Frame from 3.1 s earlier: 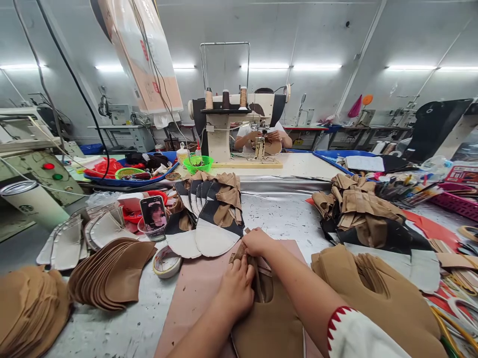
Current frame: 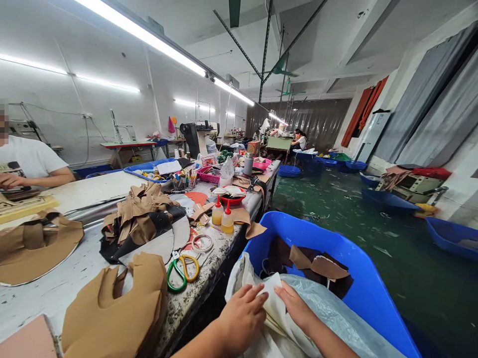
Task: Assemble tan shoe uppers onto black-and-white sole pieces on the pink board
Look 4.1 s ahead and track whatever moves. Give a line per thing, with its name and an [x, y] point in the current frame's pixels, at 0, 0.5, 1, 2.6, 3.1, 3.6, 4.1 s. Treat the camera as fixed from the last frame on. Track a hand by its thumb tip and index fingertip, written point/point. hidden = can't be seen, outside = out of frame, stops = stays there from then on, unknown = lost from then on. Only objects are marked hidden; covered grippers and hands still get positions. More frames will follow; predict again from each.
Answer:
stack of white lining sheets: [273, 310] [275, 288] hidden [216, 280] [212, 275] [215, 271] [219, 283]
translucent plastic bag: [314, 323] [294, 327] hidden [285, 330] stops

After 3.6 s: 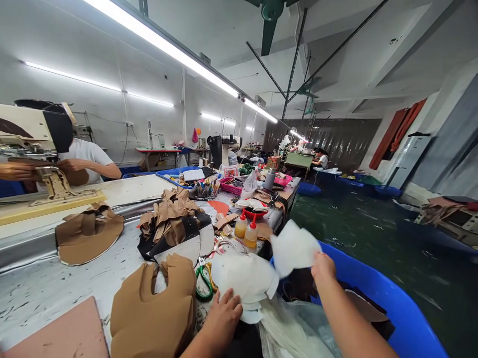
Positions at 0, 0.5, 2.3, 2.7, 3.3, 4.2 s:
stack of white lining sheets: [243, 280] [258, 291] [248, 320] [254, 293] [259, 287] [244, 300]
white toe lining piece: hidden hidden [221, 322] [194, 300] [221, 326] [183, 290]
left hand: [232, 315]/[242, 312] [240, 294]/[240, 282] unknown
right hand: [314, 241]/[320, 249] [260, 351]/[244, 331] [283, 274]/[278, 275] [260, 248]/[258, 247] [219, 311]/[216, 297] [250, 269]/[242, 270]

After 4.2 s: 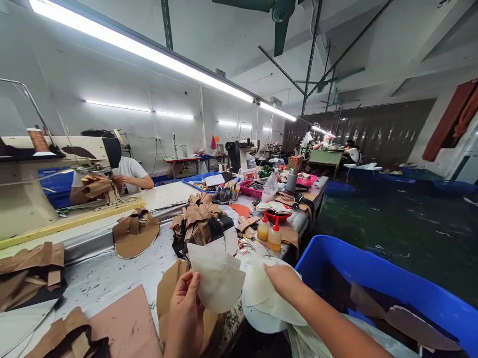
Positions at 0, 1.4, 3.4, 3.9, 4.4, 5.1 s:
white toe lining piece: [215, 277] [198, 281] hidden outside outside outside
left hand: [202, 272]/[197, 271] [182, 274]/[175, 275] unknown
right hand: [274, 267]/[267, 267] [247, 260]/[247, 260] [237, 258]/[246, 258] outside unknown

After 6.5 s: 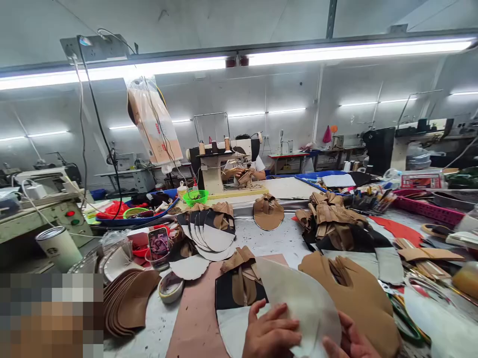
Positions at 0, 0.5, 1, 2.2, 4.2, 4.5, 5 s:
white toe lining piece: [295, 303] [275, 320] [260, 333] [247, 328] [253, 329] [253, 329] hidden
tan U-shaped shoe upper: [355, 298] [355, 298] [355, 298] [355, 298] hidden [257, 330] [248, 316]

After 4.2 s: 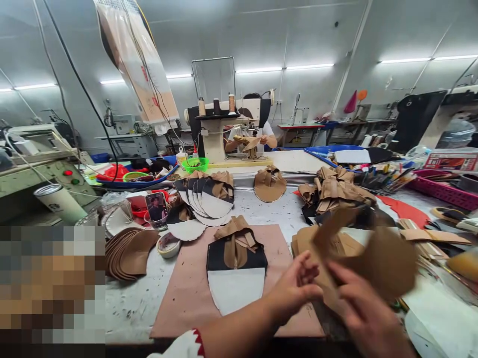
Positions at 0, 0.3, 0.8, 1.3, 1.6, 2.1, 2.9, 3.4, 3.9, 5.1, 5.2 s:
black-and-white shoe piece with tan straps: [236, 263] [236, 263] [236, 263] [236, 263] [236, 263] [236, 263] [236, 263] [239, 237] [244, 230] [246, 225] [247, 224]
tan U-shaped shoe upper: hidden [239, 290] [232, 275] [235, 281] [236, 280] [237, 283] [231, 280] [231, 274] [231, 265] stops
left hand: [326, 297]/[315, 259] [232, 299]/[232, 275] [219, 271]/[218, 253] [220, 278]/[220, 261] [218, 276]/[219, 261] [214, 278]/[214, 256] [256, 299]/[256, 290] [258, 294]/[268, 272] [262, 281]/[267, 268] [263, 255]/[265, 243] [263, 254]/[264, 242]

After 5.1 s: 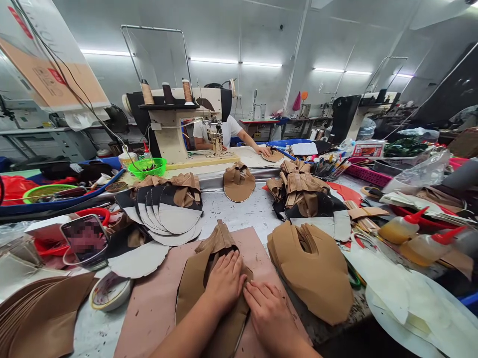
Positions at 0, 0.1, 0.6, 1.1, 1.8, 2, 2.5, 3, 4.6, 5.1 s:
black-and-white shoe piece with tan straps: [220, 251] [221, 250] [221, 258] [201, 272] [207, 300] [209, 299] [212, 297] [213, 285] [240, 169] [240, 169]
tan U-shaped shoe upper: [209, 303] [210, 302] [216, 318] [220, 347] [223, 344] [223, 344] [220, 345] [219, 339] [239, 184] [239, 184]
black-and-white shoe piece with tan straps: [179, 207] [179, 207] [179, 207] [179, 207] [179, 207] [179, 207] [179, 207] [179, 207] hidden [205, 255]
white toe lining piece: hidden hidden hidden hidden hidden hidden hidden hidden [404, 264] [380, 264]
left hand: [243, 273]/[243, 257] [243, 273]/[243, 257] [229, 294]/[235, 274] [198, 349]/[200, 311] [196, 336]/[196, 297] [196, 337]/[198, 297] [198, 305]/[204, 295] [201, 298]/[208, 283] unknown
right hand: [251, 299]/[241, 290] [250, 298]/[241, 286] [245, 282]/[238, 279] [199, 298]/[196, 299] [210, 276]/[203, 275] [209, 267]/[205, 272] [207, 270]/[208, 265] [219, 267]/[218, 254] [450, 319]/[419, 308] [375, 256]/[361, 244]

